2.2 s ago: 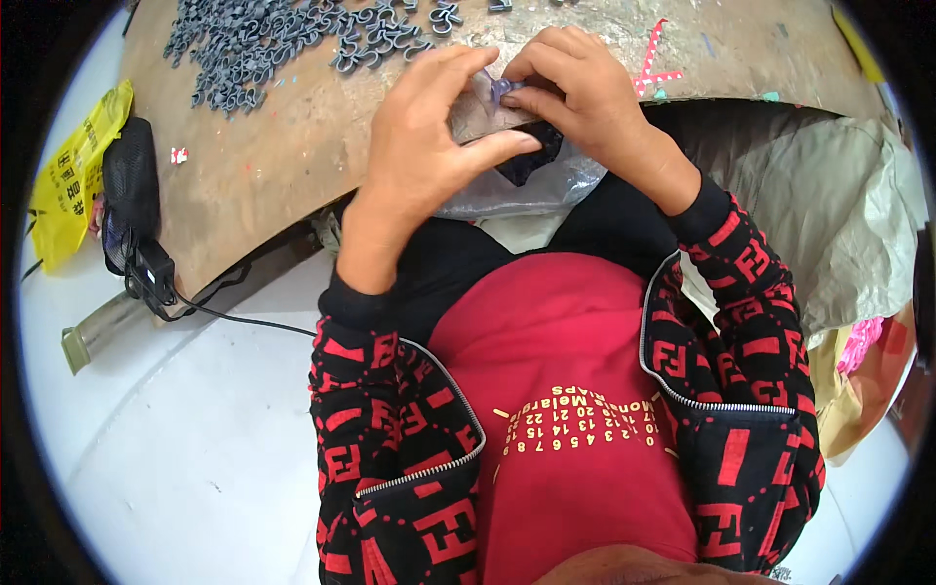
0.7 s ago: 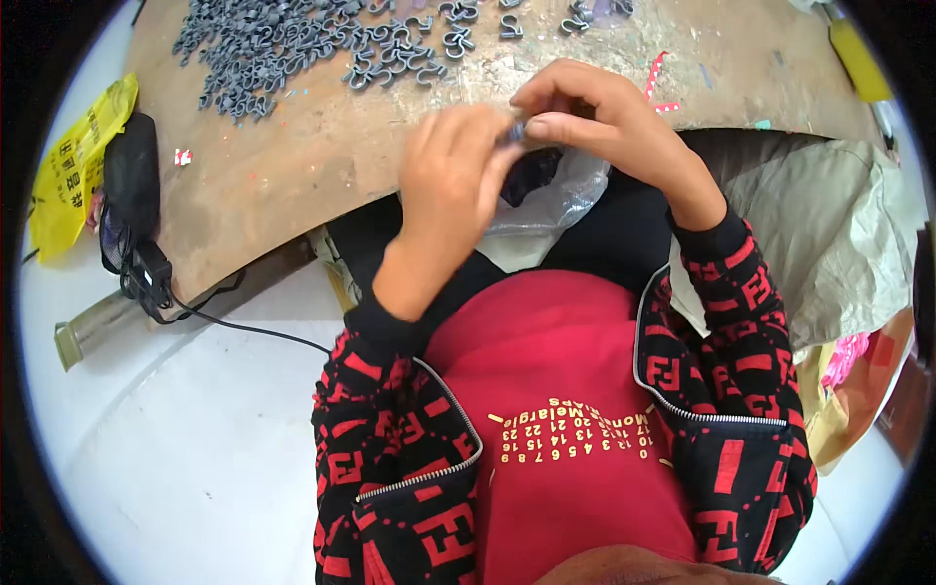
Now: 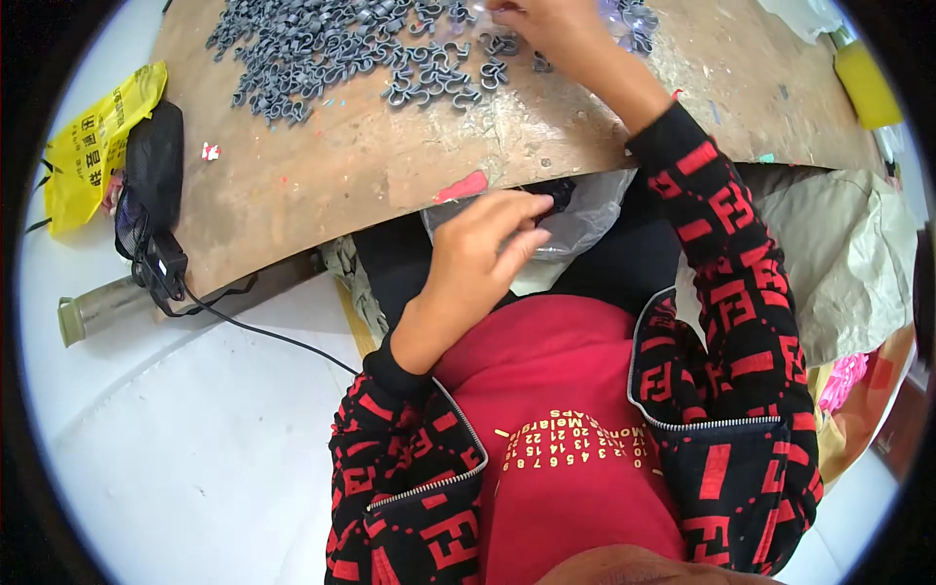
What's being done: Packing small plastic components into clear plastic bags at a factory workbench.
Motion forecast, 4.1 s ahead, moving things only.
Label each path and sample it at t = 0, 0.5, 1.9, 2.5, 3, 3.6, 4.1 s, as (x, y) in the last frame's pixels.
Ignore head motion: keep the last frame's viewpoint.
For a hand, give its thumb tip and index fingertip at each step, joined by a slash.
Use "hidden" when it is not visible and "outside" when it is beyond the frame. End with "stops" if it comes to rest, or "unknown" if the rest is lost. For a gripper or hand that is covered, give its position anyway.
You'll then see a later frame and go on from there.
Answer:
translucent purple suction cup: (477, 12) (535, 200) (534, 202) (538, 209) (550, 211) (546, 211) (543, 215)
grey plastic clip: (543, 61) (543, 61) (570, 192) (571, 190) (580, 196) (581, 193) (569, 199)
left hand: (539, 235)/(544, 204) (531, 201)/(529, 166) (531, 202)/(525, 176) (535, 215)/(538, 195) (546, 220)/(543, 198) (547, 210)/(555, 203) (543, 220)/(541, 207)
right hand: (500, 8)/(499, 2) (557, 178)/(553, 160) (590, 205)/(571, 177) (580, 208)/(569, 177) (584, 217)/(573, 187) (588, 212)/(582, 196) (572, 217)/(580, 203)

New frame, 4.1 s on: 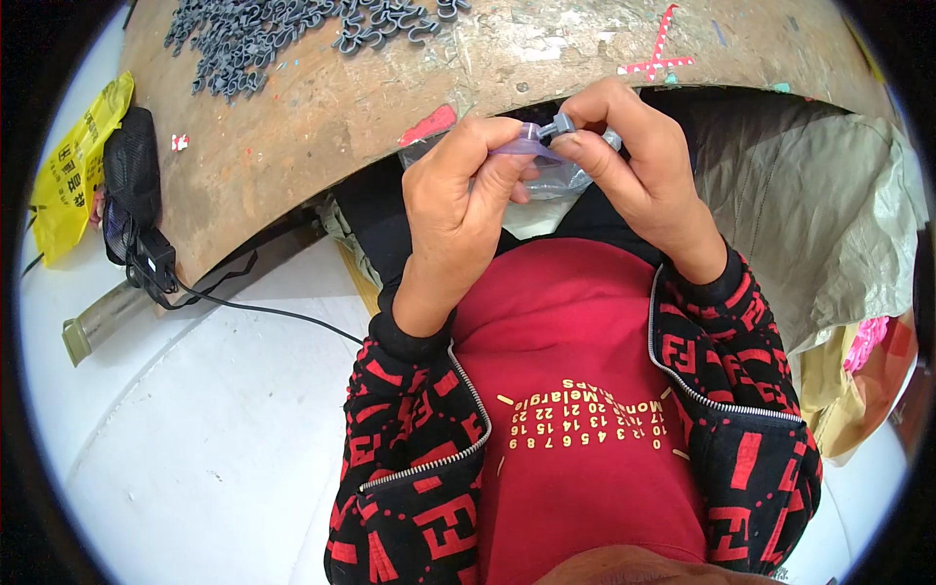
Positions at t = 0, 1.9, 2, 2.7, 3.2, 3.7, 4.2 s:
translucent purple suction cup: (525, 143) (511, 81) (512, 78) (512, 83) (511, 77) hidden hidden
grey plastic clip: (559, 126) (530, 68) (529, 66) (525, 66) (537, 59) hidden hidden
left hand: (525, 150)/(522, 135) (512, 98)/(507, 61) (512, 97)/(509, 68) (511, 90)/(506, 75) (512, 98)/(504, 78) (514, 170)/(525, 138) (456, 124)/(448, 99)
right hand: (560, 144)/(568, 127) (534, 78)/(535, 55) (535, 80)/(536, 57) (541, 79)/(530, 60) (547, 72)/(535, 51) outside (515, 85)/(510, 66)

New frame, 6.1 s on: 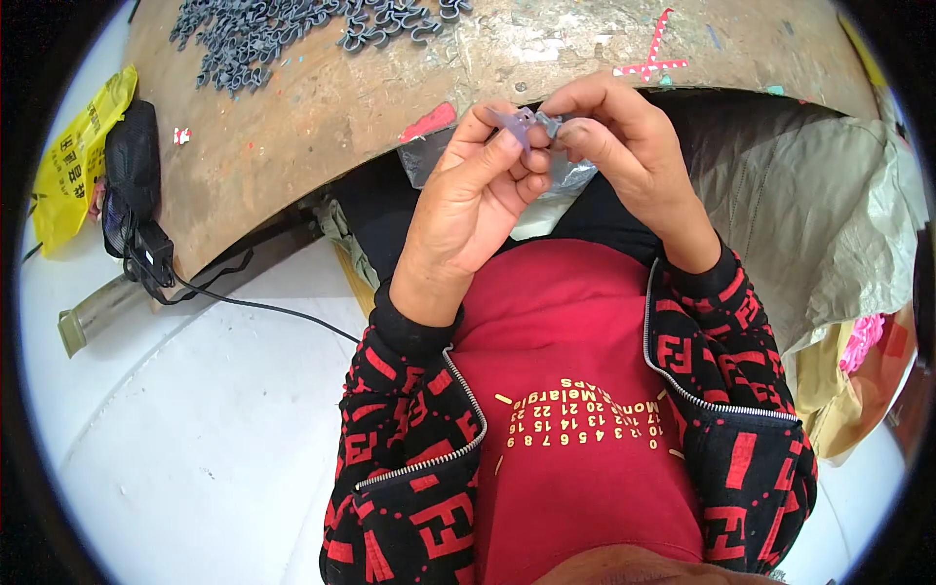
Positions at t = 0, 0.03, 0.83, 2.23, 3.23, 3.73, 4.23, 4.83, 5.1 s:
translucent purple suction cup: (516, 126) (519, 127) (524, 135) (537, 143) (538, 170) (533, 153) (516, 77) (528, 84) (527, 83)
grey plastic clip: (550, 124) (552, 125) (570, 114) (571, 124) hidden hidden (541, 66) (544, 70) (552, 66)
left hand: (502, 130)/(507, 116) (505, 130)/(509, 117) (520, 136)/(530, 125) (541, 149)/(539, 140) (536, 163)/(541, 174) (534, 145)/(535, 160) (509, 95)/(506, 62) (519, 95)/(520, 72) (521, 95)/(520, 69)
right hand: (566, 134)/(549, 109) (563, 132)/(549, 109) (581, 127)/(565, 110) (580, 133)/(575, 126) (583, 155)/(572, 145) (572, 147)/(557, 127) (541, 79)/(532, 53) (554, 82)/(552, 60) (552, 82)/(545, 61)

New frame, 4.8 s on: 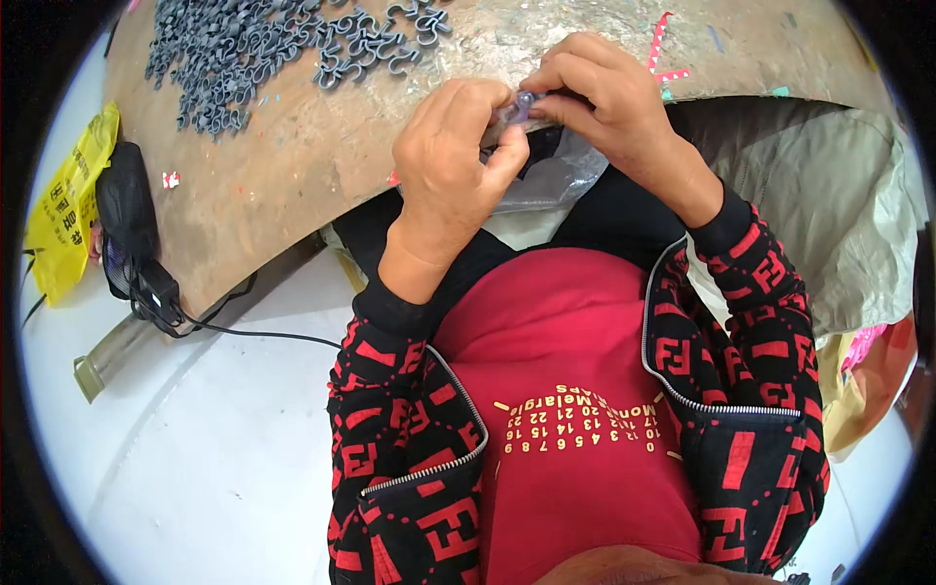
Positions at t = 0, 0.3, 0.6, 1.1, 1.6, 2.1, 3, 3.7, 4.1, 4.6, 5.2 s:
translucent purple suction cup: hidden hidden hidden hidden outside outside (471, 108) (479, 122) (526, 135) (518, 146) (524, 144)
grey plastic clip: hidden hidden hidden hidden outside outside hidden (531, 92) (552, 125) (565, 144) (559, 132)
left hand: (506, 123)/(504, 102) (507, 122)/(503, 98) (512, 126)/(503, 105) (510, 119)/(505, 111) (513, 192)/(516, 165) (517, 100)/(514, 61) (461, 113)/(448, 101) (470, 122)/(496, 92) (515, 137)/(522, 115) (522, 150)/(519, 118) (540, 167)/(519, 123)
right hand: (542, 103)/(538, 80) (540, 105)/(530, 84) (541, 104)/(531, 87) (541, 111)/(525, 91) (605, 12)/outside outside outside (549, 99)/(537, 76) (561, 130)/(540, 91) (581, 162)/(556, 118) (570, 151)/(551, 107)

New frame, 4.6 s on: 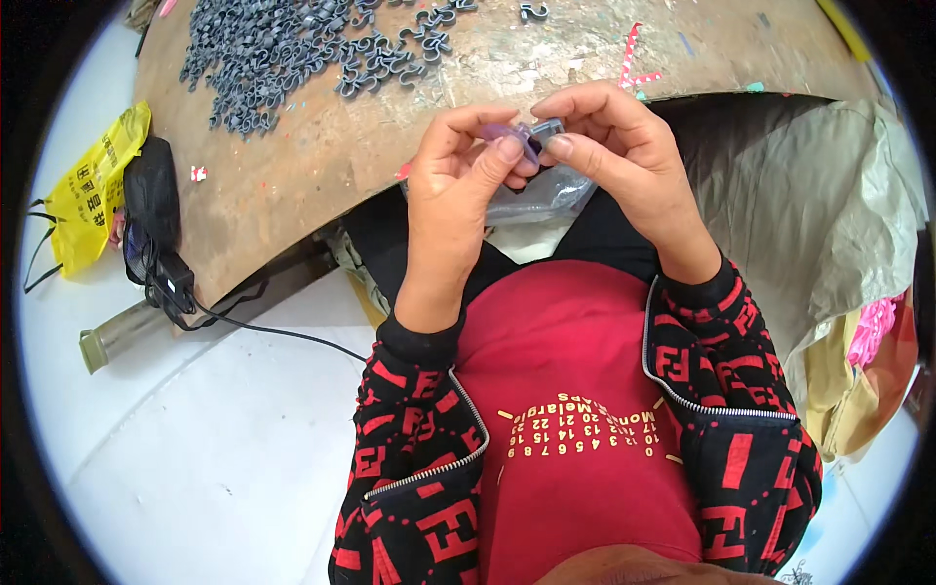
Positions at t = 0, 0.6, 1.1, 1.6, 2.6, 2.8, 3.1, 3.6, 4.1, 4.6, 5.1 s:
translucent purple suction cup: (507, 137) (514, 137) (514, 131) (522, 138) (525, 156) (527, 157) (528, 159) (527, 166) (519, 172) (489, 110) (493, 115)
grey plastic clip: (546, 130) (540, 123) (546, 119) (550, 124) (565, 139) (554, 146) (554, 149) (542, 158) (522, 124) (506, 98) (504, 107)
left hand: (510, 141)/(508, 116) (530, 160)/(508, 120) (493, 135)/(499, 115) (492, 136)/(498, 121) (520, 160)/(528, 148) (524, 162)/(531, 146) (521, 161)/(531, 143) (512, 170)/(513, 156) (509, 168)/(520, 183) (481, 119)/(484, 88) (491, 130)/(483, 107)
right hand: (560, 146)/(538, 111) (552, 139)/(534, 103) (559, 137)/(544, 102) (563, 139)/(552, 101) (576, 160)/(567, 118) (570, 157)/(560, 122) (568, 164)/(560, 131) (559, 159)/(549, 140) (560, 170)/(531, 155) (515, 107)/(500, 84) (523, 115)/(509, 96)

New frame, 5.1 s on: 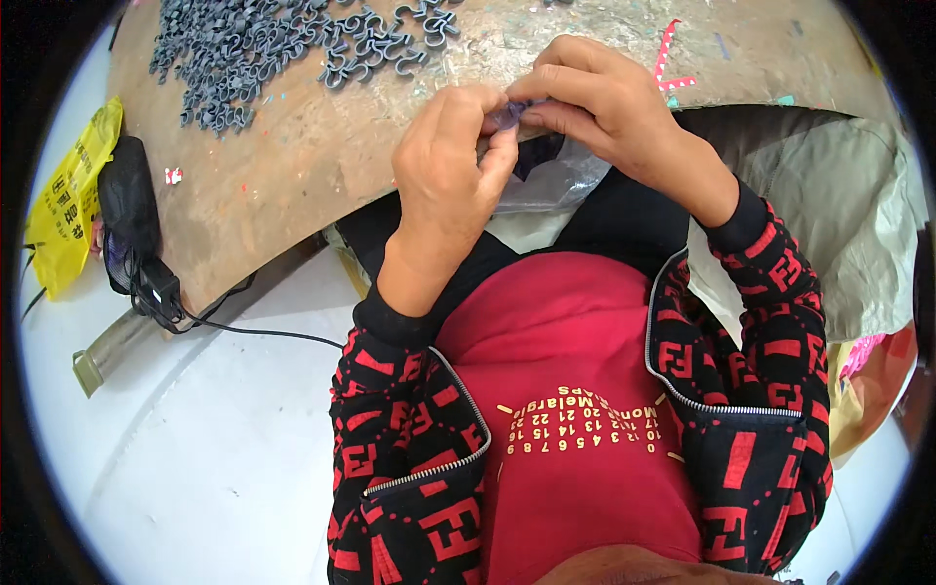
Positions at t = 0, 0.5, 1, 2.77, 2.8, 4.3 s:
translucent purple suction cup: (507, 114) (514, 135) (520, 157) hidden hidden hidden
grey plastic clip: (521, 105) (524, 126) (527, 147) hidden hidden hidden
translucent purple suction cup: hidden hidden hidden outside outside (542, 161)
grey plastic clip: (567, 6) (567, 6) (567, 6) outside outside (585, 181)
left hand: (503, 130)/(497, 105) (501, 129)/(505, 116) (505, 171)/(510, 144) (400, 0)/outside (406, 5)/outside (533, 160)/(545, 150)
right hand: (541, 114)/(526, 92) (542, 119)/(525, 97) (549, 114)/(533, 78) (574, 12)/outside (578, 11)/outside (598, 152)/(579, 117)

